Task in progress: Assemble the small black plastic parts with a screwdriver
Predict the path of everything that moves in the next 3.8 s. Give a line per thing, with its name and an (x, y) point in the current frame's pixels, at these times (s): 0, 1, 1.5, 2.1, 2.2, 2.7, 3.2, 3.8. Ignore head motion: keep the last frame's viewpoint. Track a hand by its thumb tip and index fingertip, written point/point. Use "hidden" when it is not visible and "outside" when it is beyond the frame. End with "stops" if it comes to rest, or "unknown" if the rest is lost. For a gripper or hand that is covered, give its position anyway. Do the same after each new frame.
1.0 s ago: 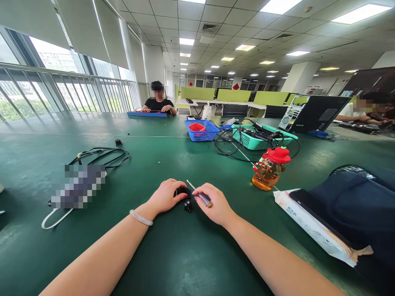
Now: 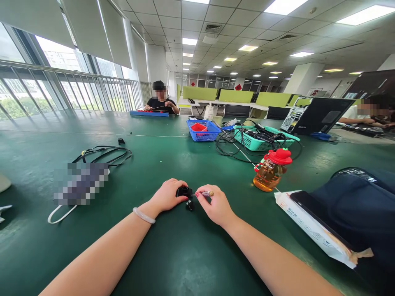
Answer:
silver screwdriver: (204, 193) (205, 193) (201, 194) (204, 188) (203, 188) (212, 183) (211, 186) (212, 189)
left hand: (187, 197)/(188, 189) (187, 197)/(188, 187) (187, 197)/(189, 187) (188, 198)/(189, 187) (188, 198)/(189, 187) (182, 185)/(184, 176) (188, 191)/(192, 183) (199, 219)/(200, 196)
right hand: (199, 192)/(196, 197) (200, 192)/(198, 197) (195, 192)/(194, 197) (200, 186)/(199, 190) (200, 186)/(197, 191) (210, 181)/(207, 184) (208, 182)/(206, 188) (208, 183)/(208, 192)

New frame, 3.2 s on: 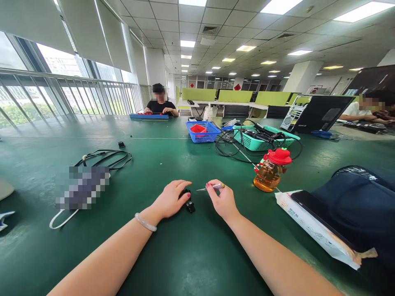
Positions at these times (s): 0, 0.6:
left hand: (188, 193)/(192, 184) (200, 220)/(200, 197)

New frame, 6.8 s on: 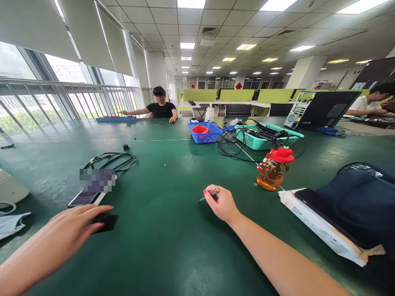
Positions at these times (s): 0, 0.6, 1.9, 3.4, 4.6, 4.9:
silver screwdriver: (209, 194) (213, 192) (202, 210) (211, 195) (214, 187) (213, 188)
black plastic charger housing: (105, 223) (194, 190) (192, 191) (191, 190) (193, 197) (194, 197)
left hand: (104, 223)/(110, 211) (195, 191)/(196, 186) (192, 194)/(194, 184) (192, 195)/(194, 185) (196, 199)/(198, 192) (196, 200)/(198, 193)
right hand: (206, 191)/(207, 200) (210, 190)/(208, 194) (196, 208)/(198, 210) (205, 194)/(206, 197) (212, 181)/(211, 186) (212, 181)/(211, 186)

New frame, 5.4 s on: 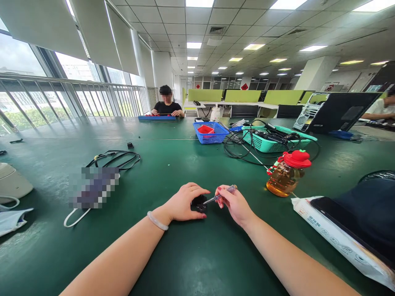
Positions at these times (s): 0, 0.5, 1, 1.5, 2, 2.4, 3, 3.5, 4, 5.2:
silver screwdriver: (220, 195) (224, 195) (212, 206) (222, 192) (217, 200) (215, 205) (214, 210) (217, 201) (218, 199) (227, 203)
left hand: (206, 219)/(211, 194) (204, 212)/(208, 190) (201, 205)/(203, 192) (201, 205)/(203, 192) (202, 204)/(202, 191) (202, 207)/(203, 192) (204, 207)/(205, 194) (202, 207)/(205, 196) (203, 202)/(206, 190) (200, 195)/(204, 188)
right hand: (217, 187)/(217, 196) (220, 186)/(221, 196) (207, 204)/(209, 212) (217, 187)/(217, 195) (213, 198)/(211, 204) (209, 202)/(210, 209) (204, 203)/(209, 213) (208, 196)/(212, 206) (209, 195)/(213, 203) (220, 183)/(225, 201)

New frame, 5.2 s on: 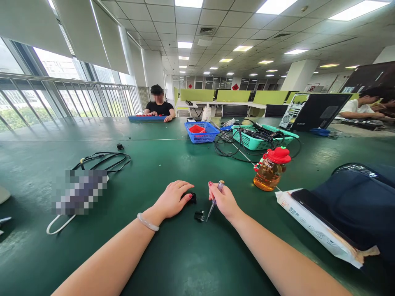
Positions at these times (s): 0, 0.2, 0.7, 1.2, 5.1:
black plastic charger housing: (191, 198) (190, 199) (190, 201) (190, 207) (51, 245)
small black plug insert: (199, 216) (199, 216) (199, 216) (195, 211) (41, 235)
left hand: (191, 194)/(194, 187) (193, 201)/(199, 191) (194, 206)/(201, 193) (200, 219)/(203, 198) (33, 239)/(44, 226)

